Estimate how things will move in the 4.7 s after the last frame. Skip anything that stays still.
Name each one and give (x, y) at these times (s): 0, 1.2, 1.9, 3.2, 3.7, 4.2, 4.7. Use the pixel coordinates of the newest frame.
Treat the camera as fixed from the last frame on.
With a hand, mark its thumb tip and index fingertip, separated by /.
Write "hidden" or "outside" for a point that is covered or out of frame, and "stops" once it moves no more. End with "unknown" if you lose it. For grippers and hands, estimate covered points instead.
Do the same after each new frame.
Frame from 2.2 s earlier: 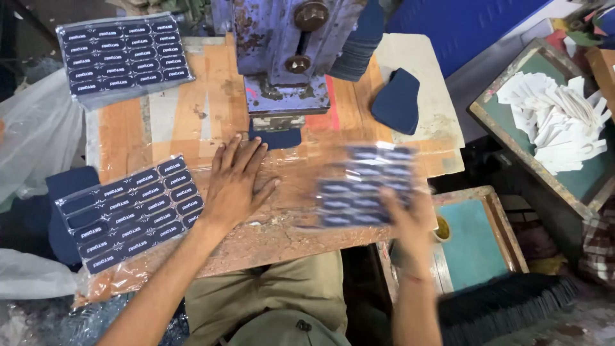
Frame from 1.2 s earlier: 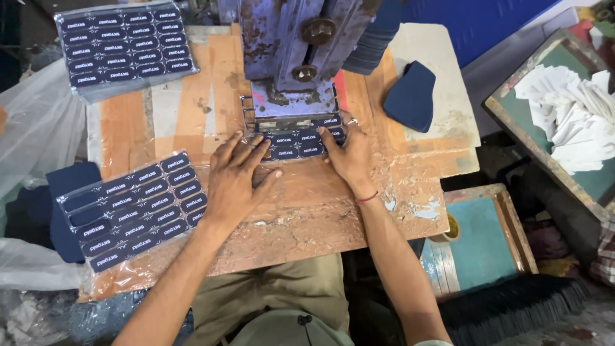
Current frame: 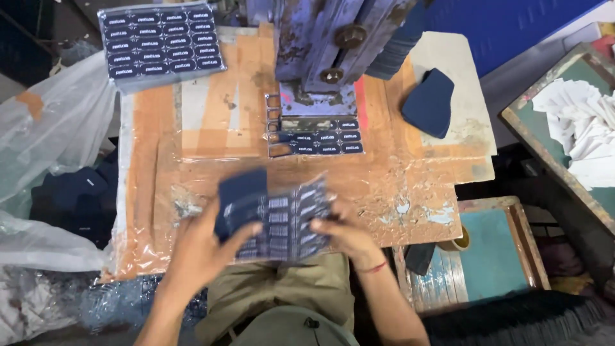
navy label sheet on clear film: (317, 130) (317, 130) (210, 182) (152, 197) stops
navy label sheet on clear film: (279, 223) (394, 174) (412, 195) (437, 211) (330, 159) (334, 118) (335, 118)
navy fabric piece: (240, 204) (31, 200) hidden hidden hidden hidden hidden
navy fabric piece: (286, 140) (286, 140) (182, 152) (128, 177) stops
navy fabric piece: hidden hidden (426, 101) (306, 131) stops
left hand: (255, 228)/(236, 197) (240, 161)/(209, 132) (186, 182)/(180, 183) (300, 175)/(290, 142) (286, 176)/(290, 146) (299, 172)/(288, 140) (300, 174)/(290, 142)
right hand: (316, 224)/(316, 195) (421, 176)/(432, 165) (421, 129)/(429, 113) (455, 212)/(459, 213) (362, 165)/(366, 145) (364, 116)/(366, 109) (366, 117)/(365, 112)

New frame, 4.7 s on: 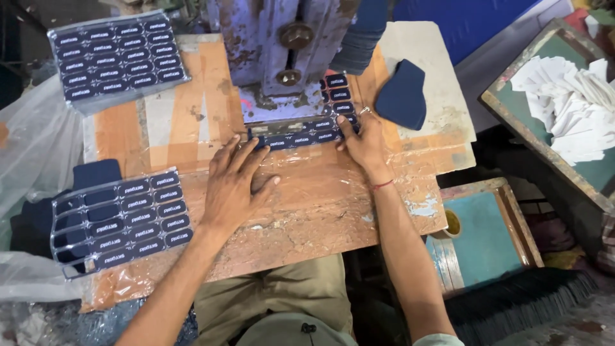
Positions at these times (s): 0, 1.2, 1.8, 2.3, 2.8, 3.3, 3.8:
navy label sheet on clear film: (123, 221) (265, 210) (353, 182) (348, 186) (385, 190) stops
navy label sheet on clear film: (307, 120) (305, 125) (305, 125) (305, 121) (197, 188) (161, 204) (141, 209)
navy fabric piece: (94, 202) (239, 184) (135, 185) hidden hidden hidden hidden
navy fabric piece: (277, 139) (277, 139) (277, 139) (280, 130) (150, 184) (103, 209) (83, 221)
navy fabric piece: (402, 95) (402, 95) (402, 95) (402, 95) (402, 95) (388, 114) (281, 132)
left hand: (276, 181)/(263, 149) (259, 182)/(260, 182) (209, 207)/(206, 195) (282, 128)/(257, 106) (159, 210)/(151, 220) (118, 227)/(109, 220) (276, 181)/(264, 143)
right hand: (339, 116)/(339, 111) (302, 195)/(284, 180) (390, 176)/(399, 164) (396, 169)/(405, 161) (402, 138)/(429, 110) (394, 164)/(391, 146) (296, 172)/(301, 140)

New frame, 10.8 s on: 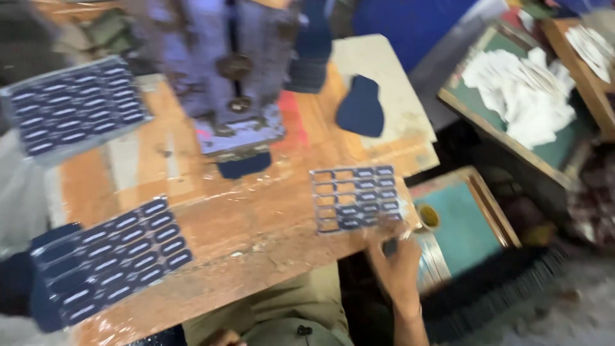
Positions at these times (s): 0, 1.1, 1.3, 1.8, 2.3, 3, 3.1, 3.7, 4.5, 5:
navy label sheet on clear film: (356, 199) (256, 167) (252, 149) (247, 153) (243, 154) (241, 165) (241, 165) (241, 165) (241, 165) (246, 153)
navy label sheet on clear film: (113, 261) (113, 261) (113, 261) (113, 261) (113, 261) (118, 274) (125, 293) (255, 221) (335, 185) (354, 191)
navy fabric piece: (56, 276) (56, 276) (56, 276) (56, 276) (56, 276) (58, 289) (94, 293) (228, 244) (91, 259) hidden
right hand: (362, 236)/(379, 221) (292, 165)/(289, 155) (285, 141)/(287, 126) (284, 143)/(286, 128) (284, 143)/(286, 130) (338, 204)/(335, 192) (329, 193)/(324, 181) (291, 217)/(285, 202) (358, 191)/(366, 182) (380, 188)/(393, 172)

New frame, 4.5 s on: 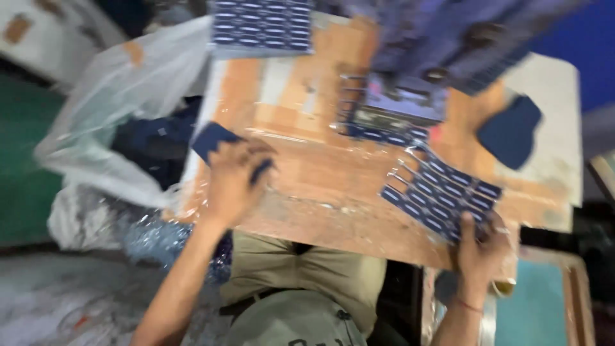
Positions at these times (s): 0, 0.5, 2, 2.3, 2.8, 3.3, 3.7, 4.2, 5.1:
navy label sheet on clear film: (384, 123) (390, 122) (225, 152) (225, 152) (225, 152) (225, 152) (225, 152) (225, 152) (195, 180)
navy label sheet on clear film: (442, 195) (457, 212) (472, 216) (478, 224) (369, 172) (408, 116) stops
navy fabric piece: hidden (370, 127) (200, 140) (200, 140) (200, 140) (200, 140) (200, 140) (200, 140) (173, 162)
navy fabric piece: (509, 132) (509, 132) (373, 128) stops
left hand: (279, 177)/(277, 159) (381, 129)/(357, 108) (358, 169)/(357, 133) (356, 170)/(356, 135) (342, 176)/(356, 141) (357, 164)/(354, 131) (357, 165)/(354, 133) (357, 165)/(354, 132) (199, 193)/(188, 169)
right hand: (464, 213)/(476, 209) (489, 223)/(511, 214) (369, 166)/(377, 143) (484, 227)/(545, 215) (407, 195)/(409, 176) (437, 126)/(439, 120) (437, 126)/(439, 120) (437, 125)/(438, 118) (396, 224)/(411, 193)

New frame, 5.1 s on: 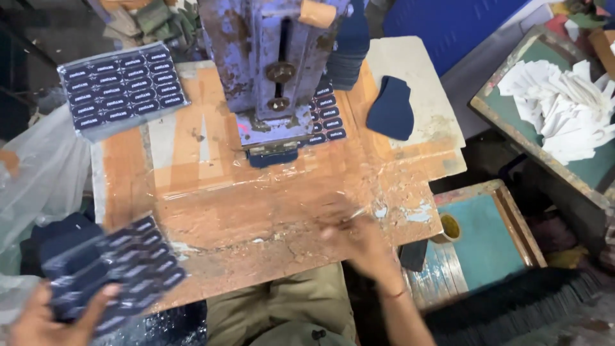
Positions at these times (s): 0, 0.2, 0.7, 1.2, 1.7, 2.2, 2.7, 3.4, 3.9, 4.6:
navy label sheet on clear film: (115, 274) (249, 241) (261, 232) (349, 197) (377, 198) (381, 203) (381, 203) (403, 210) (279, 190) (282, 131)
navy label sheet on clear film: (303, 125) (303, 125) (303, 125) (303, 125) (300, 132) (196, 194) (142, 224) stops
navy fabric piece: (75, 269) (218, 233) (256, 219) (136, 222) hidden hidden hidden hidden hidden hidden
navy fabric piece: (273, 157) (273, 157) (273, 157) (273, 157) (277, 151) (162, 208) (103, 252) stops
navy fabric piece: (390, 109) (390, 109) (390, 109) (390, 109) (390, 109) (392, 108) (285, 167) (278, 156) stops
left hand: (122, 287)/(102, 267) (233, 255)/(206, 229) (261, 196)/(247, 224) (208, 228)/(209, 215) (280, 149)/(251, 134) (165, 230)/(155, 229) (236, 213)/(209, 178) (277, 197)/(264, 167) (282, 219)/(275, 183) (278, 197)/(260, 166)
right hand: (326, 232)/(328, 199) (276, 246)/(277, 213) (300, 260)/(286, 248) (384, 196)/(395, 178) (408, 187)/(422, 172) (402, 129)/(403, 118) (290, 224)/(299, 181) (409, 212)/(430, 199) (322, 200)/(319, 179) (320, 135)/(320, 121)

